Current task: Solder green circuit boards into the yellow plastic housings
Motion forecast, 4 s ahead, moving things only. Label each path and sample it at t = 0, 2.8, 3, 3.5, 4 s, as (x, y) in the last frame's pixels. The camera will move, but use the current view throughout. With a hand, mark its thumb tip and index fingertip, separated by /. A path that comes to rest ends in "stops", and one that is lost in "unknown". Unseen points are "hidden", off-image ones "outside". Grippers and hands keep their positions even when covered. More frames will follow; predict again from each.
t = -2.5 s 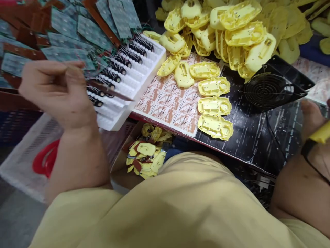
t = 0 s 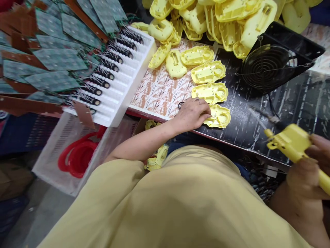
yellow soldering gun: (294, 145) (259, 135) (256, 133) (254, 131) (265, 130)
right hand: (286, 157)/(309, 139) (253, 142)/(264, 134) (252, 143)/(263, 137) (250, 139)/(255, 139) (261, 139)/(270, 139)

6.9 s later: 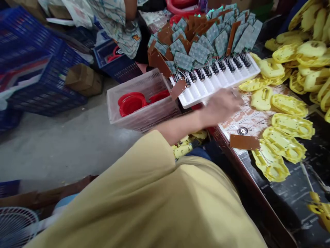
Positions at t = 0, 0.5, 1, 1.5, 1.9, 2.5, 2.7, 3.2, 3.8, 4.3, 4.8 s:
yellow soldering gun: hidden hidden hidden outside outside (318, 153) outside (328, 211) (304, 196) (312, 201) (313, 197)
green and brown circuit board: (178, 89) (178, 87) (287, 157) (307, 178) (301, 173) hidden hidden hidden hidden hidden hidden
yellow plastic housing: (284, 144) (284, 144) (284, 144) (284, 144) (284, 144) (284, 147) (286, 152) (286, 154) stops
left hand: (240, 109)/(238, 109) (195, 73)/(186, 77) (285, 133)/(264, 135) (290, 172)/(291, 151) (320, 147)/(293, 146) (274, 137)/(274, 141) (278, 141)/(277, 144) (278, 144)/(274, 147) stops

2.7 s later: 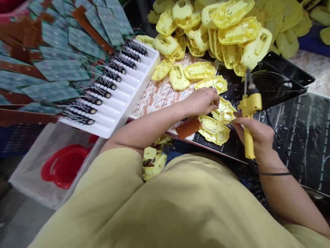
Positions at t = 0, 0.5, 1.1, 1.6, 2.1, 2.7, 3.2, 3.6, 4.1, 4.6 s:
yellow soldering gun: (250, 107) (257, 139) (245, 138) (249, 138) (247, 136) (254, 137) (256, 135) (255, 131) (254, 130) (251, 130)
right hand: (233, 124)/(230, 122) (254, 147)/(274, 137) (239, 147)/(247, 149) (242, 149)/(248, 145) (240, 147)/(252, 140) (249, 150)/(253, 149) (250, 145)/(259, 145) (252, 141)/(261, 136) (252, 138)/(259, 141) (248, 142)/(257, 139)

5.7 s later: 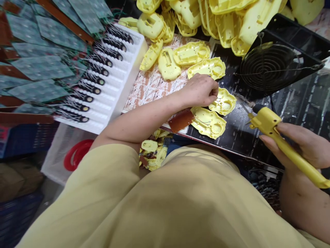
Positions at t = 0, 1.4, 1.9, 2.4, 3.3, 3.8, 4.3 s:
yellow soldering gun: (268, 123) (270, 122) (286, 129) (302, 136) (305, 145) stops
yellow plastic housing: (209, 123) (209, 123) (209, 123) (209, 123) (209, 123) (209, 123) (215, 129)
yellow plastic housing: (223, 101) (222, 101) (220, 101) (220, 99) (218, 97) (219, 95) (218, 118)
left hand: (210, 97)/(213, 99) (211, 97)/(214, 98) (213, 103)/(221, 89) (211, 105)/(221, 87) (215, 105)/(225, 83) (216, 109)/(225, 86) (204, 140)/(227, 113)
right hand: (255, 136)/(271, 124) (263, 133)/(284, 120) unknown

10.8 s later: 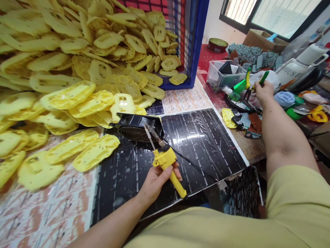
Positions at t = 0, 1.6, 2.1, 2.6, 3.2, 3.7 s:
yellow soldering gun: (166, 160) (160, 188) (161, 177) (161, 180) (168, 174) (168, 174)
green and yellow handled pliers: (254, 84) (231, 149) hidden hidden (210, 164) (208, 163)
left hand: (172, 166)/(177, 168) (160, 212)/(172, 196) (162, 200)/(169, 178) (162, 202)/(170, 180) (178, 192)/(174, 179) (178, 190)/(174, 177)
right hand: (248, 84)/(251, 85) (221, 151)/(223, 149) unknown

